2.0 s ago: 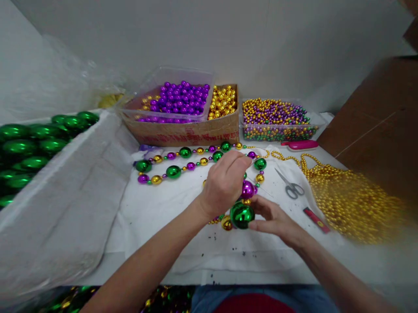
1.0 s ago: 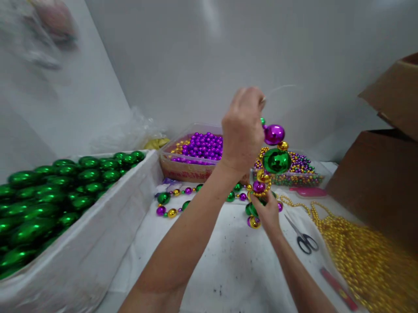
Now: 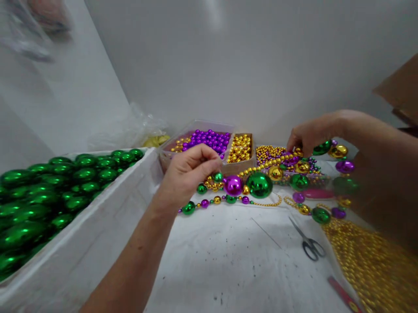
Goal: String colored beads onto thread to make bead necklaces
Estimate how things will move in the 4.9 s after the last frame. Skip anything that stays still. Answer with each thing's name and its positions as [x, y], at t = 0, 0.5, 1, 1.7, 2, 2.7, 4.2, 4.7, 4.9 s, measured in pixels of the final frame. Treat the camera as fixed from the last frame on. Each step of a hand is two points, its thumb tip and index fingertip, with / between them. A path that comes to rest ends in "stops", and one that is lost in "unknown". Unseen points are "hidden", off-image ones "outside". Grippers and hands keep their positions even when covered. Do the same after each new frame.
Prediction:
green, purple and gold bead necklace: [291, 177] [278, 232] [281, 228] [290, 258] [289, 262] [286, 268] [293, 265] stops
left hand: [220, 162]/[217, 165] [240, 221]/[239, 227] [253, 236]/[252, 243] [247, 266]/[246, 271] [251, 273]/[250, 277] [233, 266]/[233, 272] [262, 276]/[260, 281] [262, 270]/[262, 279] [260, 270]/[261, 278]
right hand: [302, 156]/[295, 158] [279, 225]/[264, 224] [277, 252]/[260, 241] [260, 272]/[257, 281] [250, 261]/[250, 264] [248, 260]/[255, 270] [260, 261]/[260, 266] [267, 278]/[266, 279] [259, 278]/[262, 280]

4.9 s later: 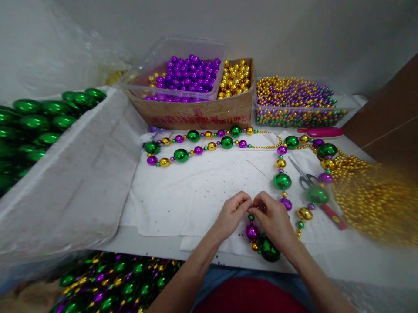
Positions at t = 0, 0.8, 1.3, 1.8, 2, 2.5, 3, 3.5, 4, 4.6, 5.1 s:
left hand: [252, 203]/[252, 208] [249, 200]/[251, 205] [251, 198]/[254, 203] [250, 200]/[249, 201] [253, 204]/[255, 208] [261, 207]/[260, 214] [263, 201]/[262, 208] [262, 196]/[258, 202] [257, 193]/[254, 200] [270, 213]/[271, 206] [262, 210]/[260, 218]
right hand: [250, 208]/[253, 210] [250, 206]/[251, 208] [255, 203]/[250, 205] [255, 212]/[257, 218] [261, 206]/[263, 213] [263, 206]/[263, 211] [273, 212]/[265, 215] [269, 211]/[268, 213] [269, 215]/[263, 218] [269, 209]/[267, 211] [265, 212]/[265, 214]

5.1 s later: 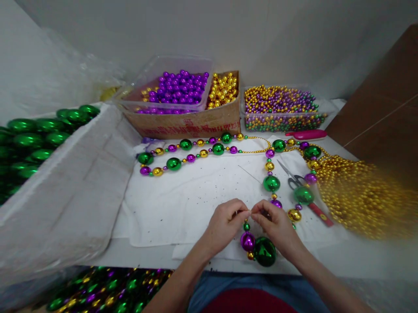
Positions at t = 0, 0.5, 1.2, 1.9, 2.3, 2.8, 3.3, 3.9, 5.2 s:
green, purple and gold bead necklace: [276, 200] [275, 199] [275, 198] [276, 186] [273, 195] [272, 196] [272, 197] [275, 194] [275, 201]
left hand: [249, 212]/[248, 221] [247, 207]/[243, 209] [238, 204]/[241, 207] [244, 203]/[245, 206] [220, 206]/[219, 211] [224, 210]/[220, 219] [229, 210]/[226, 221] [243, 216]/[241, 221] [240, 217]/[242, 217]
right hand: [253, 214]/[254, 216] [253, 218]/[251, 224] [246, 209]/[247, 214] [255, 202]/[250, 207] [278, 201]/[279, 203] [272, 205]/[280, 215] [271, 205]/[277, 214] [250, 203]/[244, 198] [247, 218]/[246, 222]

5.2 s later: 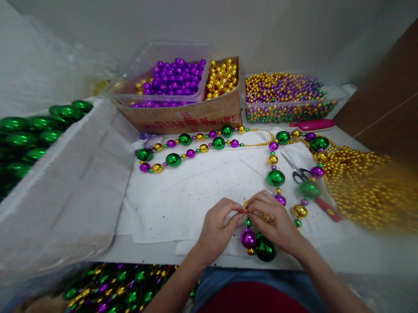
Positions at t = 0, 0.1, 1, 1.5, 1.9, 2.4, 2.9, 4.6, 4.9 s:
green, purple and gold bead necklace: [280, 197] [279, 197] [280, 193] [280, 193] [279, 195] [282, 191] [288, 191] [75, 36] [182, 199]
left hand: [242, 214]/[245, 214] [241, 213]/[246, 212] [232, 209]/[232, 215] [224, 205]/[223, 215] [227, 206]/[223, 219] [239, 211]/[239, 219] [248, 209]/[255, 211] [143, 125]/[158, 123] [171, 157]/[171, 151]
right hand: [250, 215]/[249, 220] [250, 216]/[248, 222] [267, 203]/[270, 208] [266, 205]/[267, 212] [265, 211]/[268, 218] [253, 209]/[254, 217] [245, 208]/[247, 215] unknown

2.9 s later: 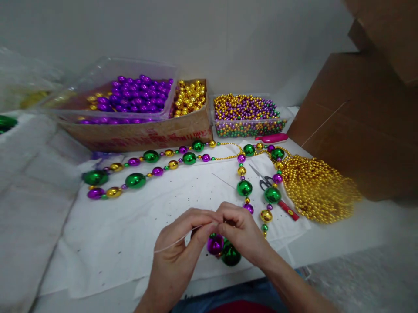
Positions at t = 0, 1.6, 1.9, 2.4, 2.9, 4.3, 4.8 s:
green, purple and gold bead necklace: [248, 203] outside [141, 229] [162, 232] [172, 220] [168, 218] [169, 211]
left hand: [211, 227]/[217, 228] [90, 153]/[111, 149] [130, 182]/[130, 175] [149, 249]/[156, 222] outside unknown

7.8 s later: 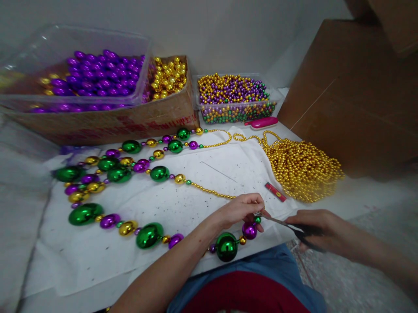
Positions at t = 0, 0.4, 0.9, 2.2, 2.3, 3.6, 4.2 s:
black-handled scissors: [294, 229] [297, 231] [269, 164] [239, 152] [236, 152] [237, 155] [237, 155]
left hand: [270, 208]/[263, 212] [266, 205]/[262, 211] [261, 206]/[255, 211] [257, 236]/[263, 234] [255, 235]/[261, 233] [253, 211]/[254, 210] [251, 216]/[253, 211]
right hand: [300, 245]/[285, 231] [305, 245]/[289, 236] [267, 168]/[264, 165] [236, 161]/[239, 151] [235, 161]/[238, 152] [277, 189]/[276, 189] unknown

